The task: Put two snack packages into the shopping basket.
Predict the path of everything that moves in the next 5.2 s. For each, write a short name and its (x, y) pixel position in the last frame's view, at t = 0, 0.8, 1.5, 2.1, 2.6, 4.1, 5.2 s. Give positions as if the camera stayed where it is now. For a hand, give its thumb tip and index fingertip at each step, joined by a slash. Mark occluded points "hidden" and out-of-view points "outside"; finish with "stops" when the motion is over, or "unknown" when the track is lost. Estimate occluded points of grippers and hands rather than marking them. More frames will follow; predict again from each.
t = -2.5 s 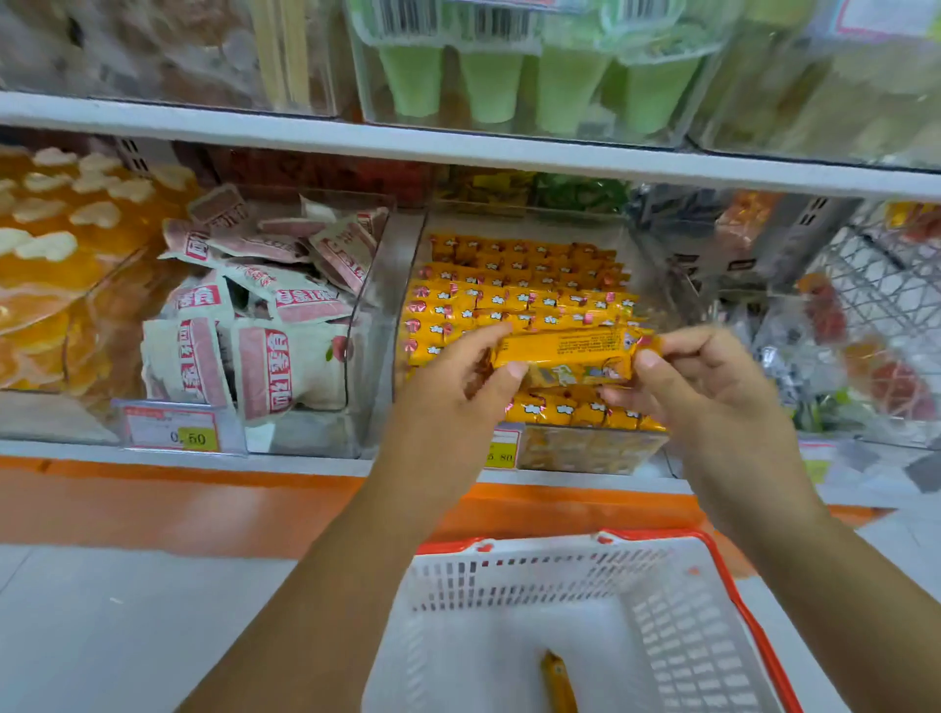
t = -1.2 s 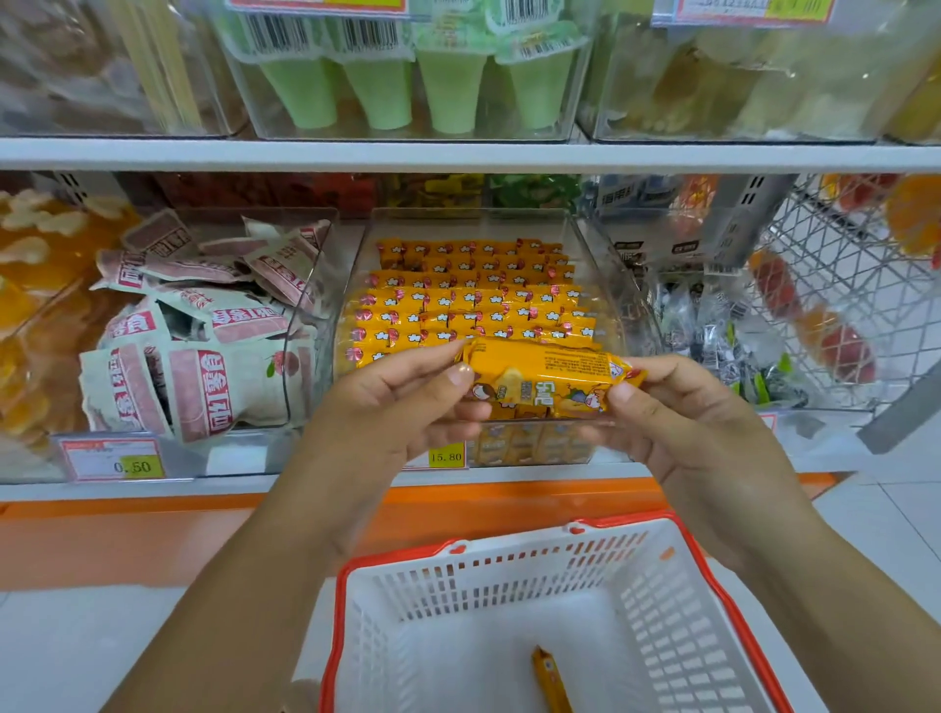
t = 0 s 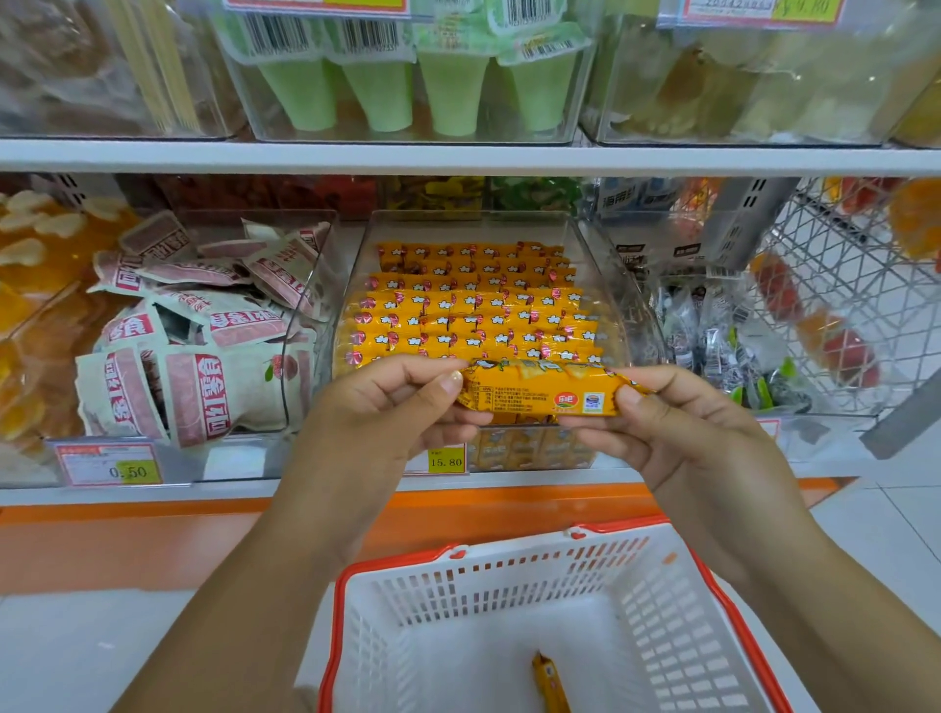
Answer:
orange wrapped snack bar: (541, 390) (529, 387) (523, 389) (526, 399) (429, 234) hidden hidden
orange wrapped snack bar: hidden hidden hidden hidden hidden (400, 261) (588, 393)
left hand: (448, 384)/(471, 369) (442, 373)/(441, 393) (455, 386)/(465, 345) (447, 373)/(466, 373) (355, 329)/(333, 291) (365, 336)/(337, 284) (509, 418)/(520, 357)
right hand: (630, 404)/(602, 385) (617, 414)/(636, 415) (601, 416)/(578, 373) (578, 404)/(571, 390) (440, 230)/(451, 223) (447, 263)/(449, 264) (687, 420)/(646, 376)

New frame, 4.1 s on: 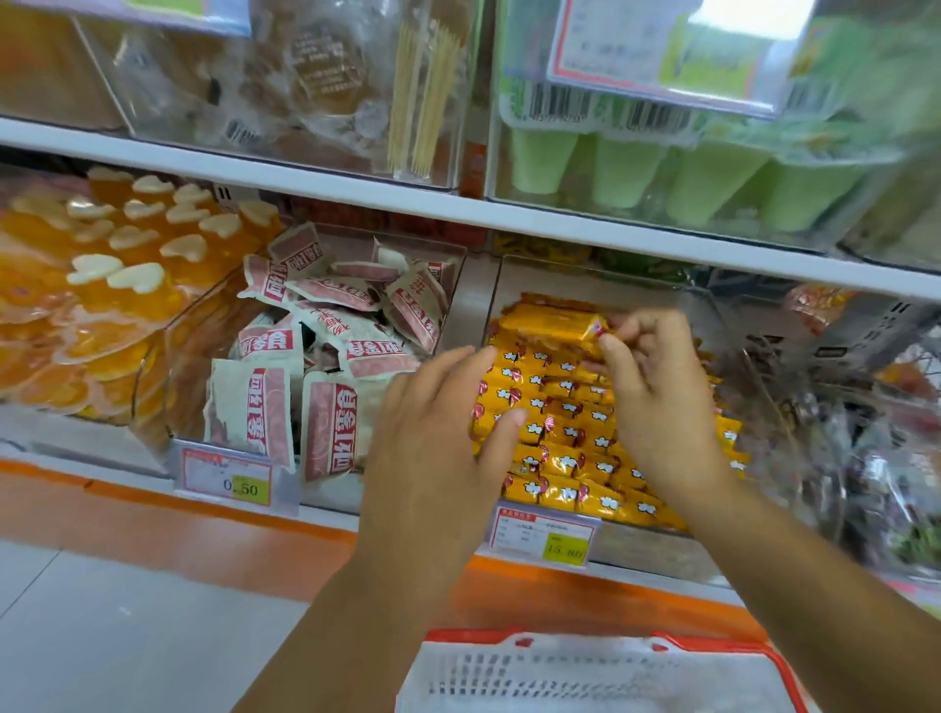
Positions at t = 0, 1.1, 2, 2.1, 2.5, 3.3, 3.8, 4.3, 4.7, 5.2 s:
orange wrapped snack bar: (556, 325) (819, 551) (853, 574) (849, 572) (828, 564) (824, 569) (790, 551) (813, 581) (666, 411) (537, 287)
left hand: (519, 404)/(494, 341) (738, 571)/(731, 485) (734, 573)/(710, 504) (736, 579)/(727, 529) (708, 559)/(723, 513) (679, 500)/(701, 495) (670, 517)/(694, 490) (666, 527)/(683, 562) (578, 425)/(550, 361) (484, 401)/(456, 334)
right hand: (606, 336)/(614, 340) outside/(879, 538) outside/(933, 573) outside/(935, 577) outside/(862, 549) outside outside/(860, 541) outside/(915, 607) (699, 416)/(710, 381) (531, 283)/(543, 258)

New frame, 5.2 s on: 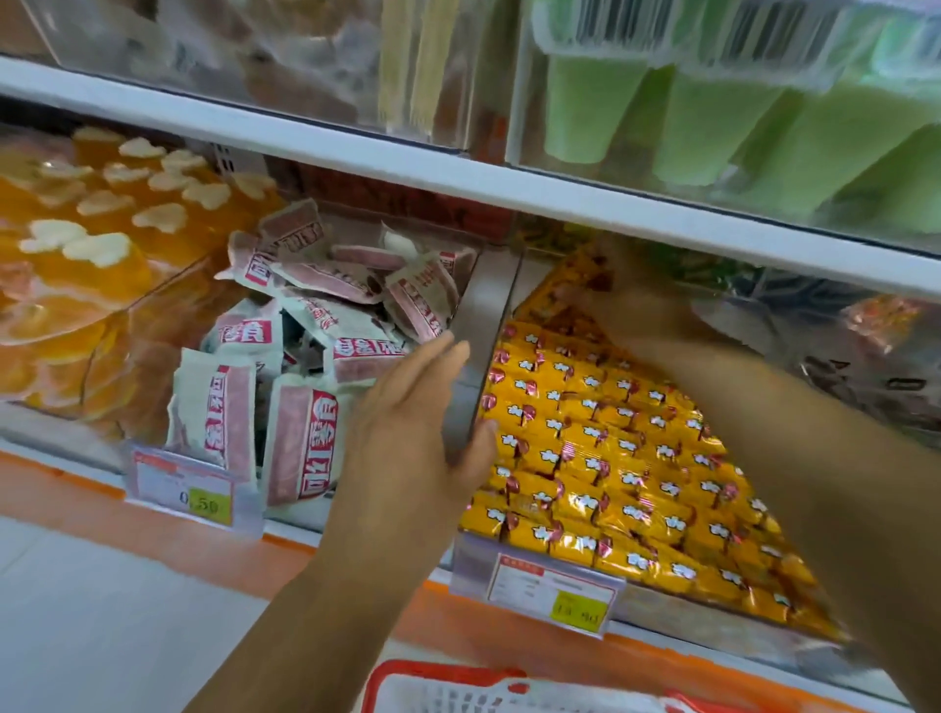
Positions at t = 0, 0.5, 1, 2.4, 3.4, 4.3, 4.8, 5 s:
orange wrapped snack bar: hidden hidden (560, 296) (927, 697) outside outside outside outside
left hand: (491, 420)/(464, 337) (497, 420)/(471, 330) (519, 445)/(484, 330) (727, 622)/(778, 594) (780, 672)/(755, 581) (701, 598)/(741, 676) (737, 622)/(751, 567) (724, 632)/(757, 566)
right hand: (556, 282)/(572, 253) (571, 280)/(557, 271) (570, 272)/(569, 277) outside outside outside outside outside

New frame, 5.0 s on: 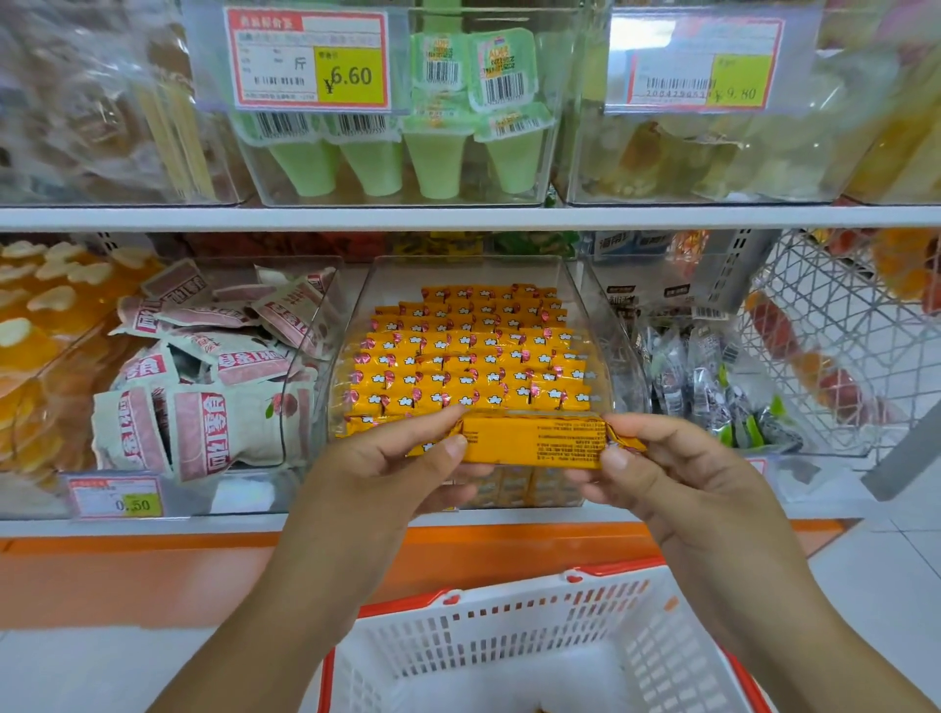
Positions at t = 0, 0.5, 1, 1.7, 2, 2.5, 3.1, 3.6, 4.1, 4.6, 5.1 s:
orange wrapped snack bar: (534, 441) (532, 458) (508, 430) (404, 281) (394, 289) stops
orange wrapped snack bar: hidden hidden hidden hidden hidden hidden (429, 294) (418, 281) (461, 408) (546, 455) (556, 416)
left hand: (456, 444)/(467, 402) (455, 424)/(479, 418) (463, 424)/(461, 408) (351, 394)/(325, 351) (349, 386)/(329, 348) (354, 393)/(331, 345) (354, 393)/(331, 345) (358, 397)/(332, 338) (448, 428)/(435, 366) (471, 466)/(485, 425) (473, 438)/(495, 389)
right hand: (628, 474)/(595, 423) (607, 475)/(573, 426) (534, 428)/(546, 387) (402, 288)/(403, 270) (390, 289)/(384, 290) (395, 291)/(388, 285) (420, 265)/(418, 263) (424, 262)/(423, 267) (541, 416)/(529, 411) (619, 454)/(604, 435) (638, 445)/(606, 403)

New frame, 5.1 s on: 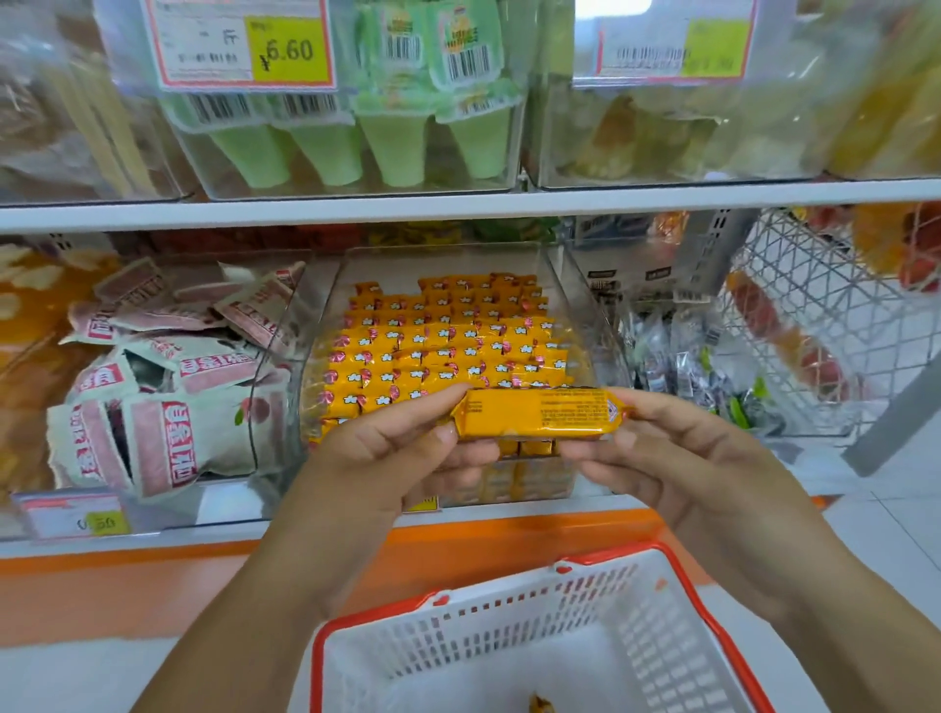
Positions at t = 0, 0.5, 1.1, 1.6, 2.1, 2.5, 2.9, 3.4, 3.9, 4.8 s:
orange wrapped snack bar: (535, 413) (538, 419) (532, 420) (524, 423) (523, 434) (521, 427) (519, 429) (525, 430) (517, 359) (388, 287)
left hand: (449, 440)/(471, 387) (446, 407)/(446, 386) (451, 436)/(459, 392) (440, 448)/(451, 389) (440, 423)/(440, 451) (442, 427)/(453, 396) (433, 429)/(451, 406) (470, 454)/(470, 403) (445, 389)/(433, 350) (434, 397)/(416, 382)
right hand: (621, 440)/(587, 397) (641, 437)/(643, 415) (637, 447)/(599, 400) (628, 446)/(583, 407) (613, 442)/(609, 455) (616, 438)/(585, 410) (617, 448)/(585, 412) (602, 441)/(581, 405) (552, 372)/(563, 345) (408, 286)/(385, 289)

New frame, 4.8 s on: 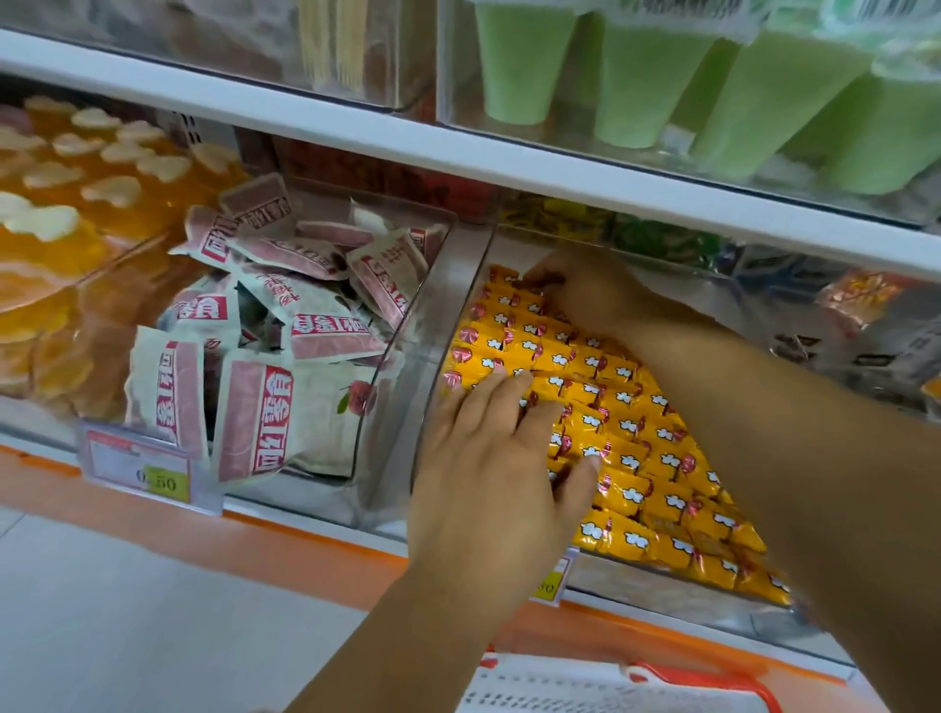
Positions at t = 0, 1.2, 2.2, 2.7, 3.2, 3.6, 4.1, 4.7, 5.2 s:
orange wrapped snack bar: hidden (684, 562) (792, 590) (793, 618) (799, 620) (771, 603) (792, 614) (807, 616) (795, 604)
left hand: (585, 454)/(550, 416) (655, 589)/(649, 496) (661, 551)/(676, 521) (646, 538)/(640, 529) (627, 563)/(661, 526) (608, 583)/(659, 520) (635, 538)/(625, 545) (666, 583)/(676, 505) (648, 565)/(664, 539)
right hand: (552, 286)/(522, 280) (818, 589)/(824, 608) (938, 690)/(847, 581) outside outside/(909, 644) outside/(862, 611) outside outside/(918, 607) outside/(850, 591)

